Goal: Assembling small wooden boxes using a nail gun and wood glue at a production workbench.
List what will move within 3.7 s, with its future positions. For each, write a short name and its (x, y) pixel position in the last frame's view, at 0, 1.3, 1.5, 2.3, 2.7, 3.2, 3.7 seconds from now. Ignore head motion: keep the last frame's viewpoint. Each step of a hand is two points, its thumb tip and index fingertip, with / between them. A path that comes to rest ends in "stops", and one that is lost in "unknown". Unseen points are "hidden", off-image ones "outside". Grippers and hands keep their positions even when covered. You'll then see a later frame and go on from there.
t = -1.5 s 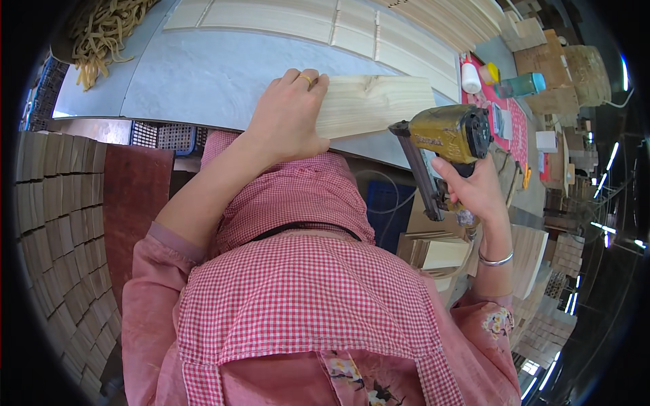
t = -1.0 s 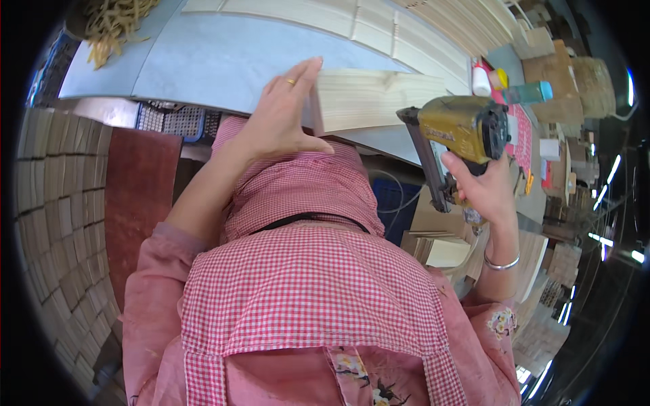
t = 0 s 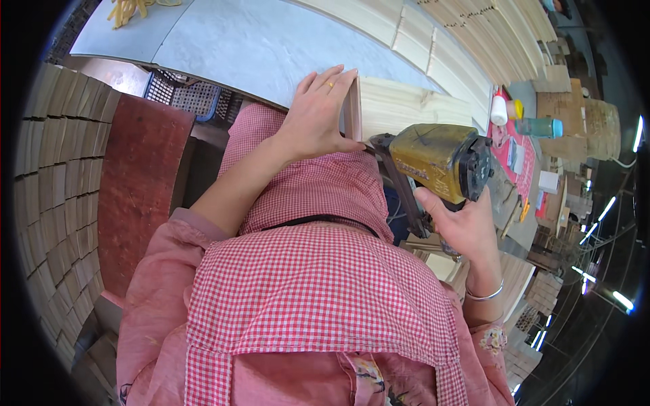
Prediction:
wooden box with a knotted base: (401, 108) (401, 112) (407, 101) (348, 64) (335, 83) (331, 90) (332, 93)
yellow and black nail gun: (435, 164) (477, 130) (514, 160) (498, 184) stops
left hand: (354, 140)/(357, 74) (357, 146)/(349, 73) (358, 117)/(328, 65) (267, 32)/(262, 54) (253, 42)/(251, 57) (253, 35)/(249, 49) (256, 37)/(255, 66)
right hand: (422, 190)/(431, 175) (469, 151)/(476, 144) (499, 175)/(508, 169) (448, 87)/(437, 92) (414, 77)/(404, 95) (417, 93)/(405, 115) (421, 93)/(407, 110)

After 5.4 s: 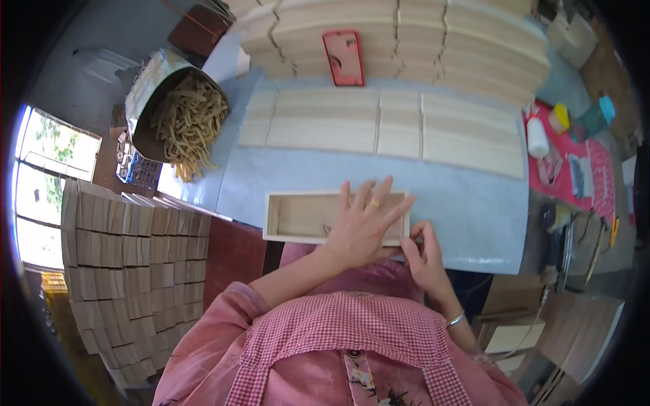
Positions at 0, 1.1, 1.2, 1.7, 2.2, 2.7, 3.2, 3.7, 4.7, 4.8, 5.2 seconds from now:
wooden box with a knotted base: (330, 216) (267, 176) (279, 163) (283, 173) (301, 176) (294, 212) (310, 210) (308, 213) (298, 213) stops
left hand: (394, 242)/(408, 195) (233, 156)/(264, 137) (245, 162)/(273, 146) (260, 174)/(283, 161) (257, 164)/(275, 150) (286, 189)/(303, 154) (322, 173)/(316, 174) (323, 171)/(316, 175) (258, 177)/(259, 162) (232, 191)/(236, 182) (237, 220)/(247, 218)
right hand: (405, 241)/(410, 237) (310, 239)/(325, 204) (315, 231)/(334, 199) (307, 243)/(329, 203) (305, 246)/(327, 212) (316, 212)/(316, 192) (345, 160)/(356, 161) (344, 158)/(358, 163) (380, 159)/(379, 168) (389, 174)/(386, 177) (372, 176)/(370, 178)

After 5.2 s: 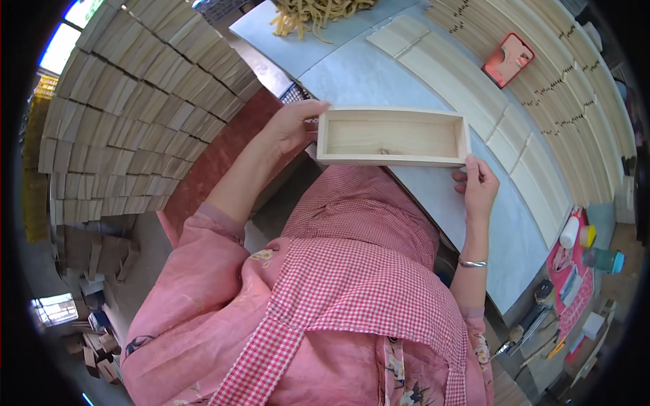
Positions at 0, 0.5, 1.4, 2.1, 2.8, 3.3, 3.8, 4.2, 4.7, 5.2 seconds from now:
wooden box with a knotted base: (393, 136) (397, 142) (326, 77) hidden (35, 184) (53, 139) hidden hidden hidden hidden
grooved folding wooden frame strip: (479, 128) (479, 128) (479, 128) (479, 128) (479, 128) (479, 128) (479, 128) (469, 130) (470, 136) (494, 150)
left hand: (321, 103)/(328, 109) (321, 109)/(330, 110) (311, 130)/(305, 113) (91, 59)/(72, 36) (42, 195)/(34, 194) (52, 165)/(49, 166) unknown
right hand: (471, 159)/(463, 159) (472, 171)/(468, 163) (441, 169)/(446, 156) (441, 175)/(442, 167) (446, 171)/(449, 164) (450, 176)/(454, 168) (501, 192)/(513, 174) (523, 220)/(531, 204) (527, 227)/(535, 223) (531, 226)/(537, 218)

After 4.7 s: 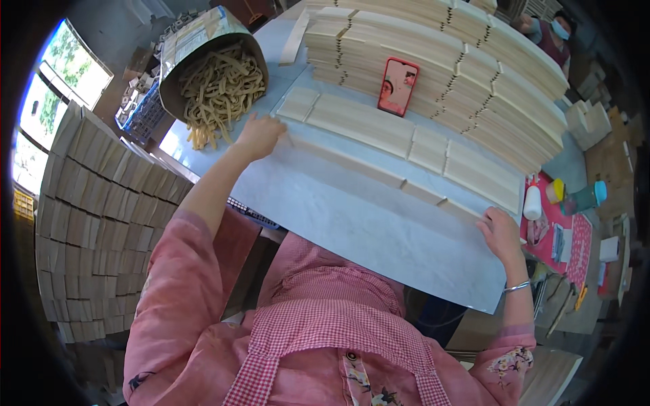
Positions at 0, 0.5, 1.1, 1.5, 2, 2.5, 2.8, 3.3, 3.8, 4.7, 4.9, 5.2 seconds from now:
grooved folding wooden frame strip: (388, 178) (414, 181) (390, 180) (377, 210) (376, 214) (378, 212) (382, 212) (371, 203) (350, 217) (381, 208) stops
tan rubber band: hidden hidden hidden hidden hidden hidden hidden (215, 141) (232, 132) (276, 152) (291, 159) (318, 172)
left hand: (272, 138)/(280, 131) (305, 180)/(310, 175) (315, 163)/(326, 153) (332, 185)/(337, 171) (321, 225)/(338, 175) (318, 223)/(339, 175) (319, 217)/(337, 175) (326, 226)/(329, 203) (330, 233)/(333, 203) (324, 226)/(321, 164) (323, 228)/(318, 165) (324, 227)/(328, 172)
right hand: (482, 228)/(488, 219) (486, 225)/(490, 214) (418, 221)/(421, 208) (381, 240)/(398, 236) (381, 235)/(399, 234) (346, 230)/(365, 226) (314, 215)/(329, 215) (275, 179)/(285, 172) (257, 148)/(260, 148) (338, 160)/(338, 159) (327, 175)/(328, 176) (328, 192)/(335, 196)

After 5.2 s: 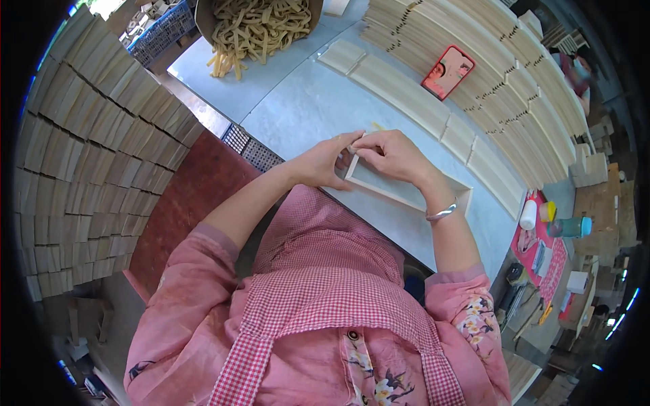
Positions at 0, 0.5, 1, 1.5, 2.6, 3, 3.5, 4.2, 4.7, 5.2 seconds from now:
grooved folding wooden frame strip: (406, 186) (408, 181) (403, 183) (404, 186) (405, 187) (410, 187) (403, 184) (392, 182) stops
tan rubber band: (374, 129) (386, 174) hidden hidden hidden hidden hidden hidden hidden hidden
white glue bottle with red nozzle: (528, 213) (528, 213) (528, 213) (528, 213) (528, 213) (528, 213) (528, 213) (532, 214) (477, 203) (467, 195)
left hand: (345, 188)/(361, 132) (344, 184)/(364, 132) (334, 185)/(354, 131) (338, 161)/(341, 149) (336, 170)/(340, 160) (336, 170)/(346, 151) (335, 164)/(341, 145) (275, 142)/(286, 151) (483, 219)/(474, 206) (455, 213)/(456, 183)
right hand: (366, 153)/(369, 158) (363, 219)/(366, 214) (465, 224)/(472, 199) (454, 230)/(458, 204) (450, 239)/(451, 223) (452, 237)/(460, 215) (446, 233)/(452, 218) (522, 217)/(529, 224) (489, 224)/(496, 208) (527, 216)/(530, 212)

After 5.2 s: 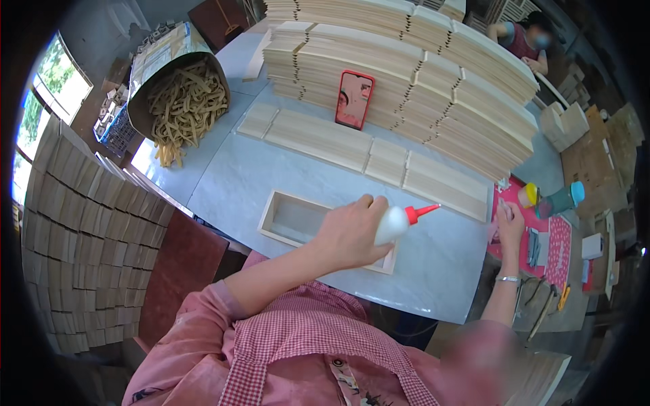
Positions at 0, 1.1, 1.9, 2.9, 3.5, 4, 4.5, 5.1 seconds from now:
grooved folding wooden frame strip: (313, 225) (313, 225) (321, 230) (328, 234) (329, 234) (328, 235) (328, 233) (327, 228)
white glue bottle with red nozzle: (394, 222) (375, 222) (320, 231) (308, 225) (299, 233) (298, 231) (302, 217) (312, 199)
left hand: (387, 245)/(379, 213) (375, 229)/(381, 208) (336, 278)/(345, 263) (337, 278)/(343, 266) (336, 278)/(341, 270) (336, 279)/(341, 270) (336, 276)/(343, 266) (336, 276)/(343, 263)
right hand: (501, 211)/(503, 204) (365, 246)/(403, 211) (325, 239)/(343, 207) (309, 233)/(327, 201) (304, 237)/(316, 207) (302, 234)/(313, 204) (305, 221)/(317, 194) (312, 201)/(328, 180)

